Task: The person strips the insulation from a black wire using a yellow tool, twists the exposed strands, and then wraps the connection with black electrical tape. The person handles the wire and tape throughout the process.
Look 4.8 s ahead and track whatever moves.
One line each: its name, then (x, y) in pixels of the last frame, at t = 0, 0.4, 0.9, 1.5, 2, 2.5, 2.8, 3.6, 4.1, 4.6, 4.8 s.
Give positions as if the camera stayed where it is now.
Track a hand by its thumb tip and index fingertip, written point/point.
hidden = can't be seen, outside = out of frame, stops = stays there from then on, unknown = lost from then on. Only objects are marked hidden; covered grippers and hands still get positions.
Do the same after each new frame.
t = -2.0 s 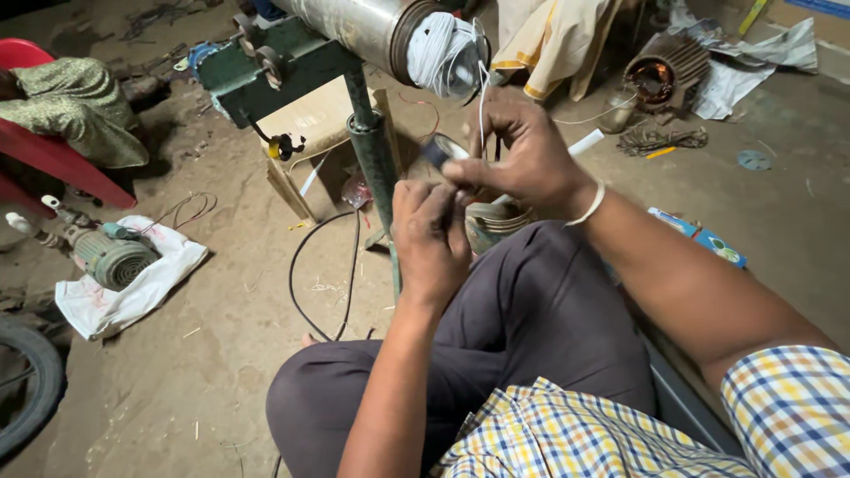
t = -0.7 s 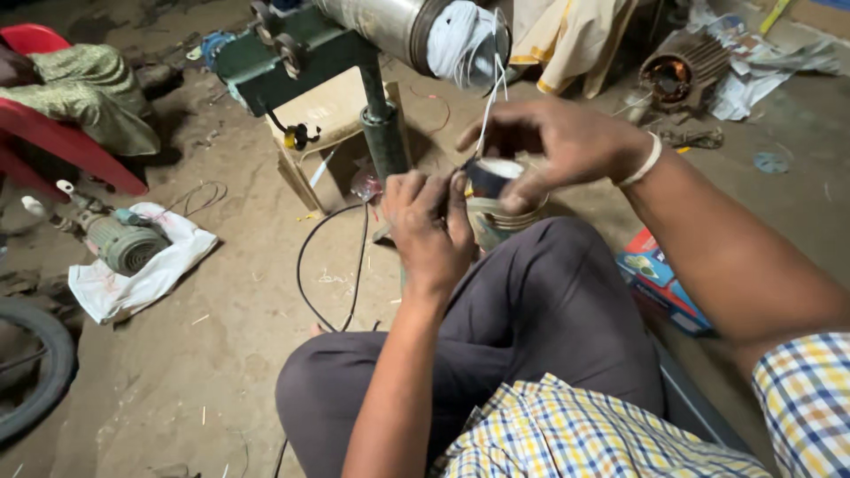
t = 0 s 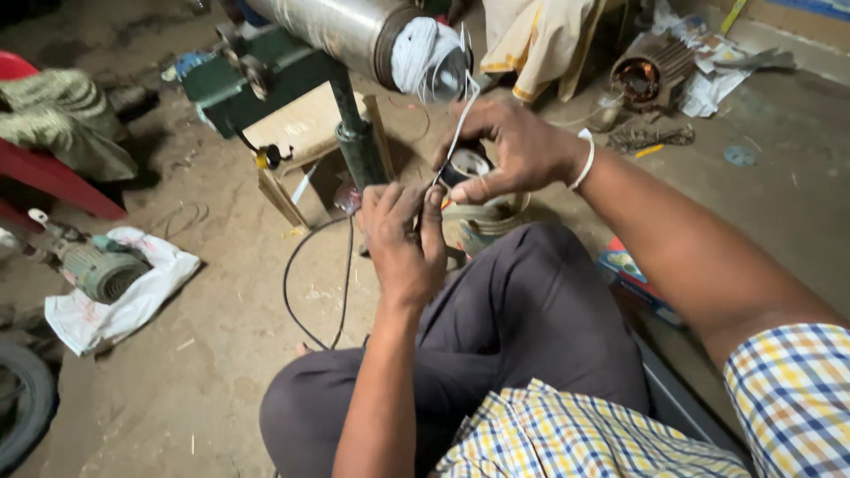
roll of black electrical tape: (465, 167) (444, 161) (461, 180) (460, 160) (459, 168) (414, 176) (460, 157) (500, 166) (516, 170) (517, 157) (497, 195)
black cable with red, yellow and white spliced leads: (434, 194) (447, 200) (435, 200) (435, 193) (444, 201) (449, 198) (439, 203) (457, 177) (447, 197) stops
left hand: (437, 192)/(433, 193) (439, 194)/(432, 197) (433, 197)/(429, 191) (434, 193)/(431, 190) (439, 189)/(432, 189) (439, 200)/(433, 191) (426, 181)/(417, 162) (432, 177)/(433, 162) (445, 225)/(417, 186) (441, 254)/(423, 236) (450, 252)/(438, 235)
right hand: (461, 201)/(445, 165) (430, 180)/(435, 151) (468, 202)/(442, 169) (458, 194)/(443, 164) (447, 199)/(424, 162) (442, 185)/(423, 149) (478, 175)/(452, 134) unknown

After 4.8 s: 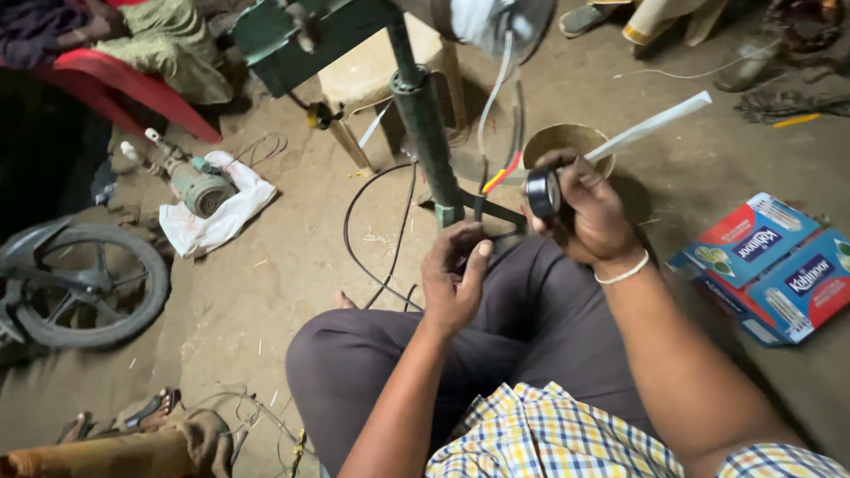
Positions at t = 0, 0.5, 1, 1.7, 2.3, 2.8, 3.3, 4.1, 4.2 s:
roll of black electrical tape: (543, 193) (506, 241) (528, 239) (530, 235) (543, 255) (529, 233) (563, 142) (531, 139) (533, 138)
black cable with red, yellow and white spliced leads: (491, 181) (491, 189) (494, 183) (491, 191) (492, 199) (496, 204) (476, 229) (440, 226) (415, 223)
left hand: (484, 246)/(474, 226) (480, 255)/(478, 234) (464, 236)/(461, 213) (495, 200)/(494, 183) (490, 211)/(492, 200) (495, 230)/(504, 221) (447, 195)/(454, 197) (456, 224)/(443, 210) (418, 215)/(410, 198)
right hand: (576, 177)/(542, 164) (507, 270)/(489, 221) (552, 251)/(509, 218) (536, 259)/(524, 203) (550, 288)/(542, 213) (542, 251)/(523, 193) (624, 106)/(535, 154) (590, 89)/(498, 147) (589, 82)/(495, 145)

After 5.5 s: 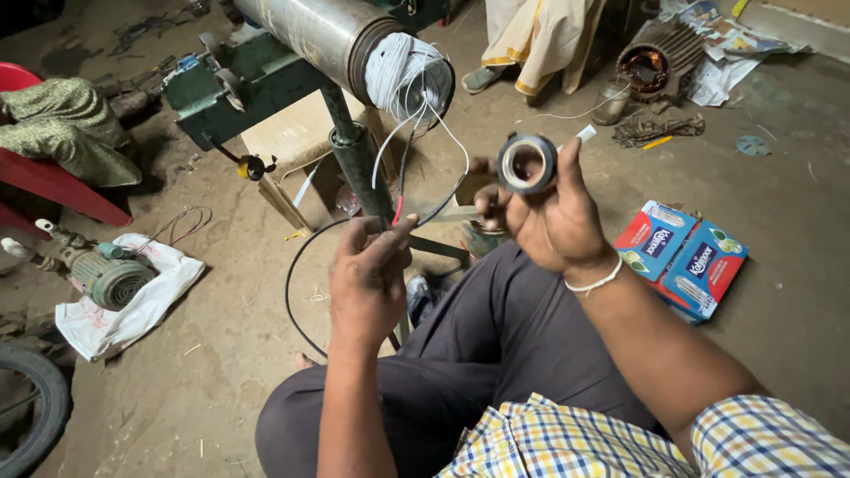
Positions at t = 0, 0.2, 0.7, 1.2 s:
roll of black electrical tape: (527, 165) (522, 176) (529, 154) (541, 141)
black cable with red, yellow and white spliced leads: (409, 219) (416, 226) (424, 205) (429, 211)
left hand: (394, 254)/(410, 220) (409, 241)/(417, 225) (402, 229)/(419, 178) (420, 235)/(433, 198)
right hand: (579, 135)/(485, 154) (577, 147)/(486, 171) (584, 121)/(499, 152) (599, 110)/(507, 142)

